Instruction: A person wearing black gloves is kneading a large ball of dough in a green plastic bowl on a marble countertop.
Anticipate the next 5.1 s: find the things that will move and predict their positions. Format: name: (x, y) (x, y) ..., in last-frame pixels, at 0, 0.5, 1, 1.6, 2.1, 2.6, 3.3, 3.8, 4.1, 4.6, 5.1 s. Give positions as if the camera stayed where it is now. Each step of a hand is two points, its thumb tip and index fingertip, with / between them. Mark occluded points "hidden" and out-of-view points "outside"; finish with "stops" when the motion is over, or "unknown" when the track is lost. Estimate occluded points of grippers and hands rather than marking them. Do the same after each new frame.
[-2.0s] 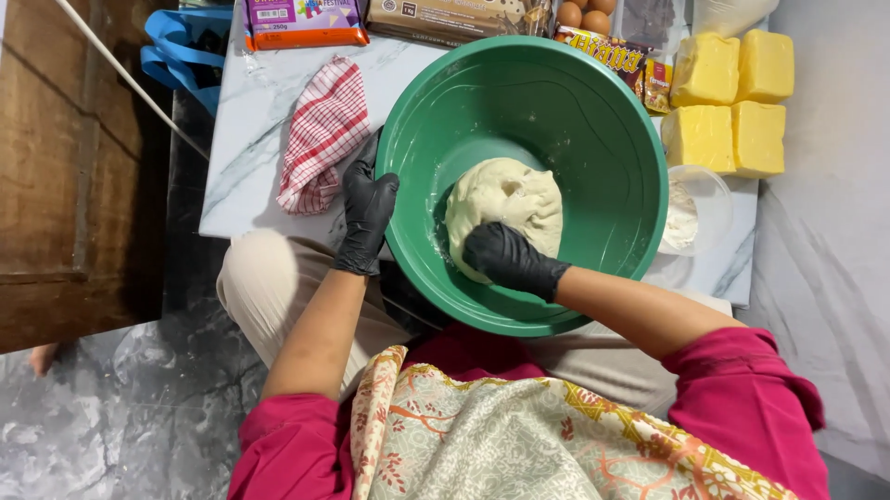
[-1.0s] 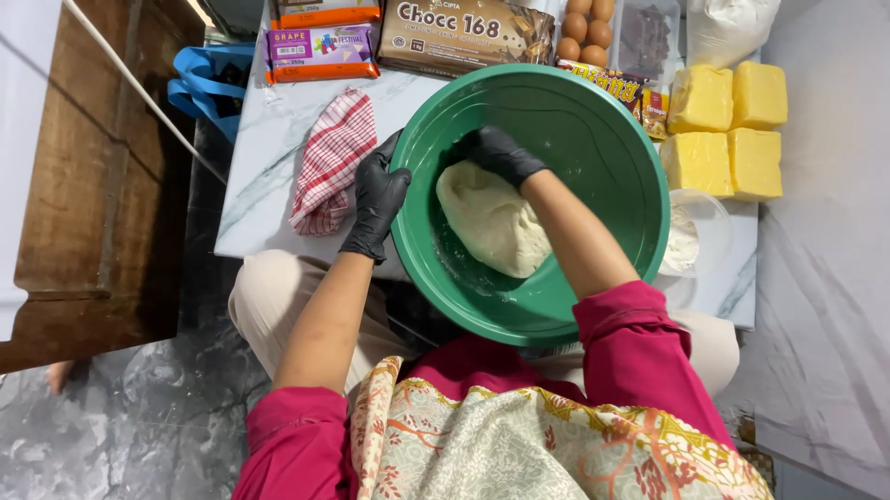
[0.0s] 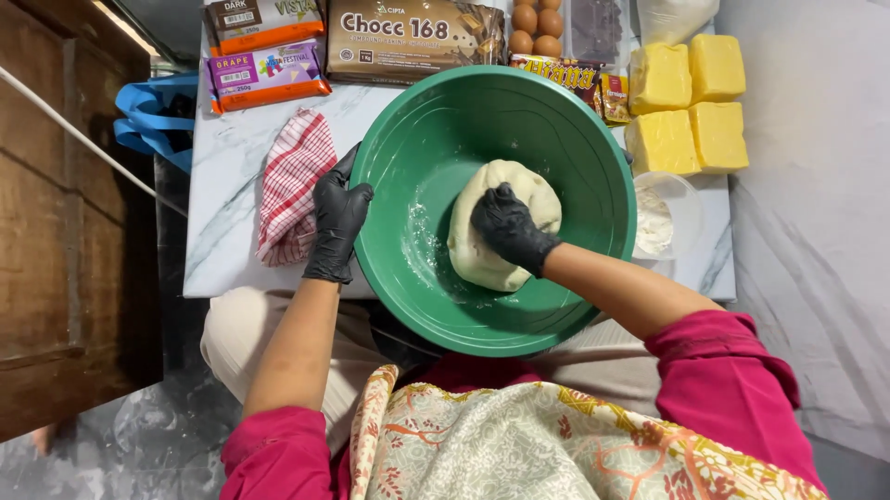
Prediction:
ball of pale dough: (503, 225) (489, 213) (483, 210) (488, 261) (466, 228) (482, 196) (478, 189) (477, 219) (479, 220) (499, 210) (478, 223)
left hand: (370, 193)/(364, 147) (366, 193)/(360, 150) (366, 192)/(360, 148) (369, 194)/(363, 151) (366, 200)/(359, 149) (371, 194)/(360, 151) (372, 198)/(360, 149) (362, 200)/(353, 156) (365, 210)/(358, 161) stops
right hand: (477, 216)/(476, 208) (463, 198)/(470, 185) (475, 141)/(484, 148) (488, 313)/(498, 308) (427, 250)/(431, 215) (487, 146)/(501, 145) (470, 231)/(449, 172) (468, 245)/(454, 219) (496, 208)/(484, 188) (514, 199)/(516, 182) (427, 211)/(432, 181)

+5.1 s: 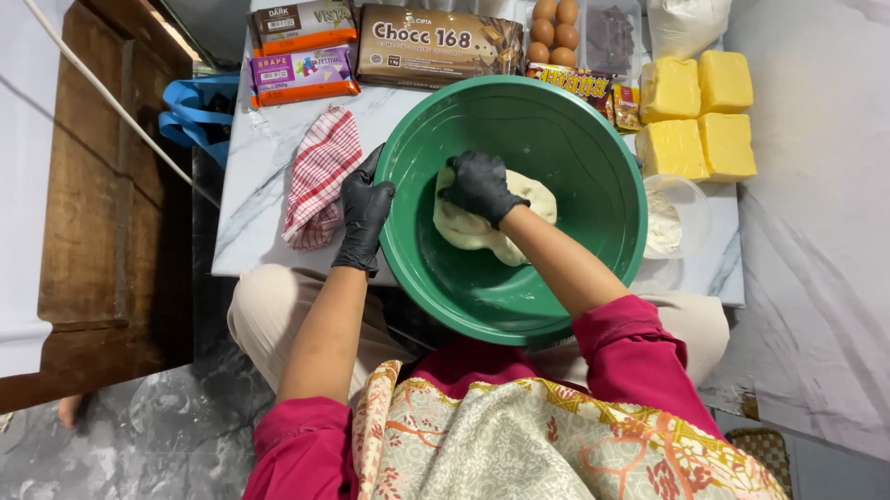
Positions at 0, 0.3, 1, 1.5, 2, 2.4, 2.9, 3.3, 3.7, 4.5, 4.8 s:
green plastic bowl: (510, 210) (509, 209) (507, 207) (508, 207) (515, 191) (509, 185) (515, 189) (514, 187) (514, 183) (508, 191) (509, 190)
ball of pale dough: (494, 214) (499, 254) (486, 209) (496, 204) (472, 204) (478, 218) (468, 228) (517, 238) (537, 188) (471, 231) (508, 194)
left hand: (390, 193)/(386, 150) (392, 192)/(390, 148) (390, 193)/(387, 147) (395, 185)/(393, 156) (402, 169)/(399, 142) (401, 173)/(399, 144) (402, 172)/(398, 147) (404, 179)/(400, 150) (403, 176)/(397, 146) (394, 177)/(389, 145) (396, 180)/(390, 146)
right hand: (445, 200)/(451, 173) (483, 306)/(484, 298) (441, 181)/(452, 161) (534, 166)/(535, 171) (467, 192)/(487, 173) (474, 201)/(491, 191) (422, 226)/(422, 180) (527, 225)/(525, 190) (511, 223)/(495, 192) (492, 268)/(476, 257) (535, 158)/(534, 132)

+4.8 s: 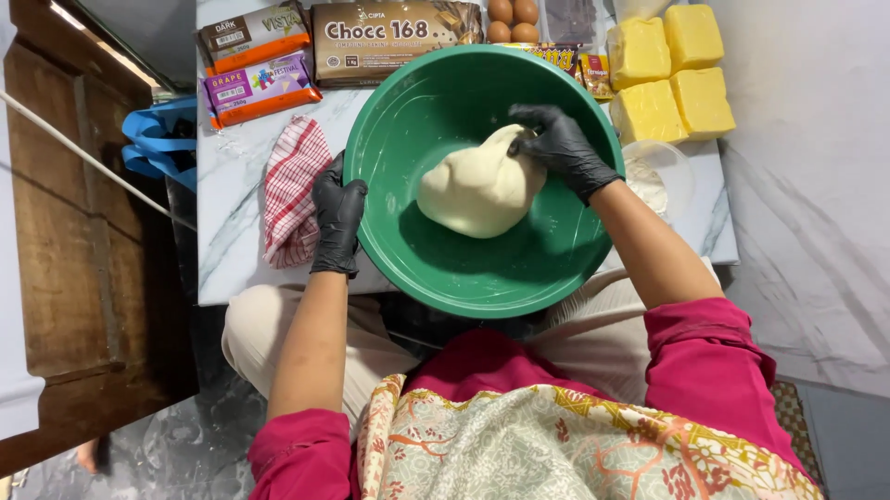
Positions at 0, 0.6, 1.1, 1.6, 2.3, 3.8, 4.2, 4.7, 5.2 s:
ball of pale dough: (483, 185) (457, 176) (488, 221) (488, 217) (460, 222) (450, 198) (479, 211) (482, 212) (471, 215)
left hand: (367, 186)/(356, 152) (371, 184)/(357, 148) (367, 182)/(356, 147) (382, 228)/(345, 207) (371, 209)/(327, 202) (348, 192)/(330, 145) (355, 183)/(344, 149) (354, 182)/(344, 152) (362, 181)/(356, 143)
right hand: (504, 145)/(500, 119) (425, 183)/(428, 178) (491, 260)/(488, 253) (536, 174)/(528, 172) (443, 221)/(457, 183) (427, 220)/(423, 209) (498, 239)/(507, 234) (471, 192)/(479, 188) (452, 189)/(452, 185)

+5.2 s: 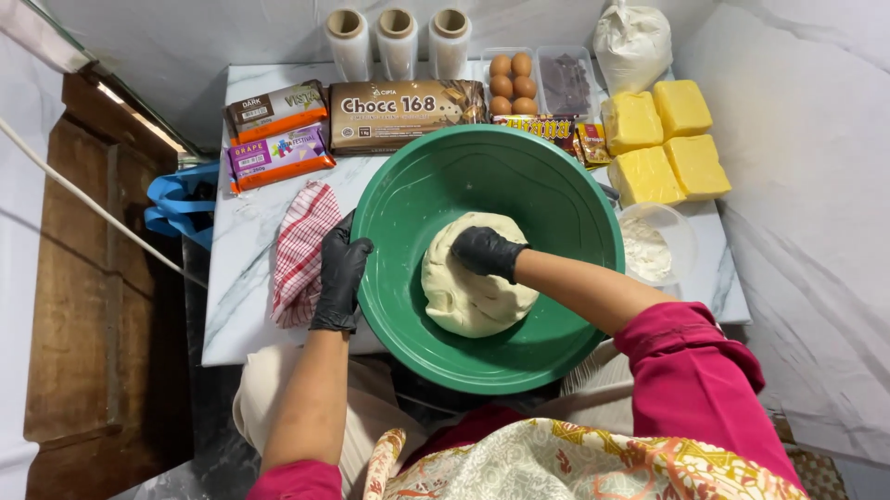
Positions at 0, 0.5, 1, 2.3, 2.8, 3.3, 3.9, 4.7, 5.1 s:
green plastic bowl: (487, 258) (486, 239) (488, 248) (484, 241) (486, 243) (486, 241) (484, 238) (487, 223) (486, 225)
ball of pale dough: (478, 274) (478, 257) (487, 271) (470, 259) (468, 273) (485, 278) (467, 248) (459, 227) (443, 249)
left hand: (374, 246)/(368, 210) (370, 238)/(361, 207) (376, 234)/(370, 205) (375, 237)/(370, 204) (376, 231)/(369, 201) (376, 231)/(371, 198) (375, 230)/(371, 198) (380, 227)/(378, 197) (378, 220)/(374, 201)
right hand: (460, 248)/(460, 245) (470, 238)/(471, 234) (518, 260)/(517, 247) (457, 234)/(462, 230) (447, 240)/(461, 243) (502, 310)/(503, 292) (458, 239)/(462, 215) (453, 170)/(466, 174) (426, 248)/(413, 230)

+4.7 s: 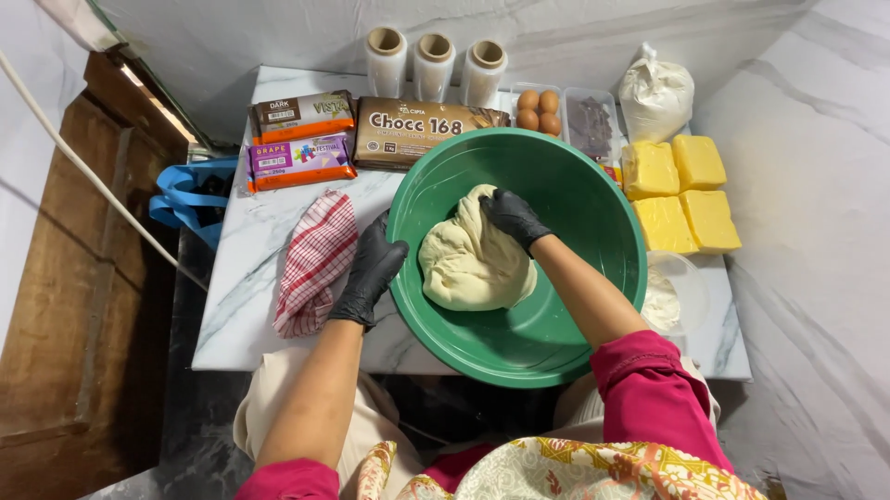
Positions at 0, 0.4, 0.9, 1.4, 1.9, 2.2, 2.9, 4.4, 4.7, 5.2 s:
green plastic bowl: (516, 256) (513, 257) (515, 251) (514, 254) (513, 261) (513, 258) (508, 261) (517, 284) stops
ball of pale dough: (477, 254) (463, 275) (500, 303) (492, 314) (552, 267) (504, 281) (486, 283) (488, 307) (483, 289) (492, 300)
left hand: (408, 247)/(407, 216) (405, 238)/(401, 218) (401, 242)/(397, 220) (407, 238)/(403, 213) (402, 256)/(397, 216) (405, 252)/(400, 215) (399, 247)/(391, 208) (404, 262)/(402, 221) (405, 265)/(404, 224) (408, 269)/(405, 228)
right hand: (480, 197)/(490, 202) (445, 272)/(434, 252) (569, 285)/(552, 295) (451, 341)/(445, 277) (559, 236)/(579, 229) (518, 266)/(507, 250) (466, 273)/(471, 267) (465, 306)/(466, 301) (463, 276)/(469, 271) (503, 279)/(515, 303)

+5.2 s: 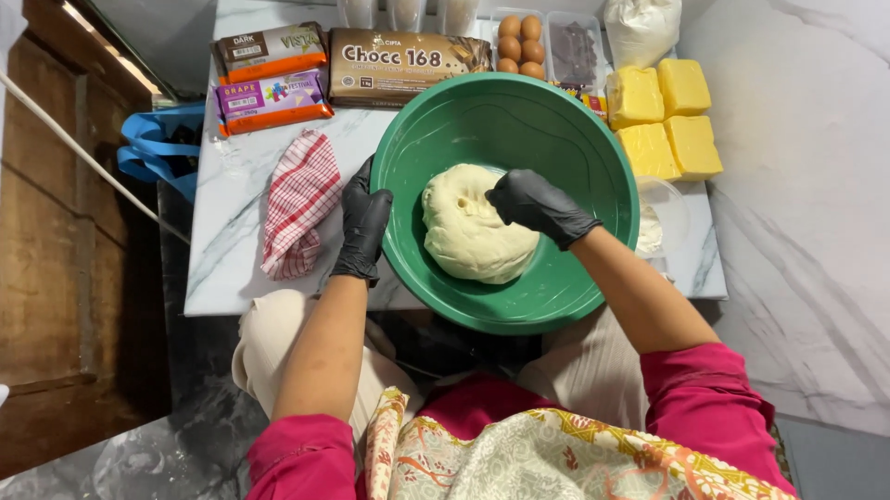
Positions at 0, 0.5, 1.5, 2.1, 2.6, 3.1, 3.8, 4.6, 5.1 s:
right hand: (488, 202)/(501, 225) (508, 204)/(517, 211) (425, 255)/(441, 260) (465, 193)/(478, 211) (468, 155)/(471, 162) (484, 207)/(502, 220) (476, 262)/(492, 266) (476, 217)/(508, 232) (494, 268)/(499, 265)

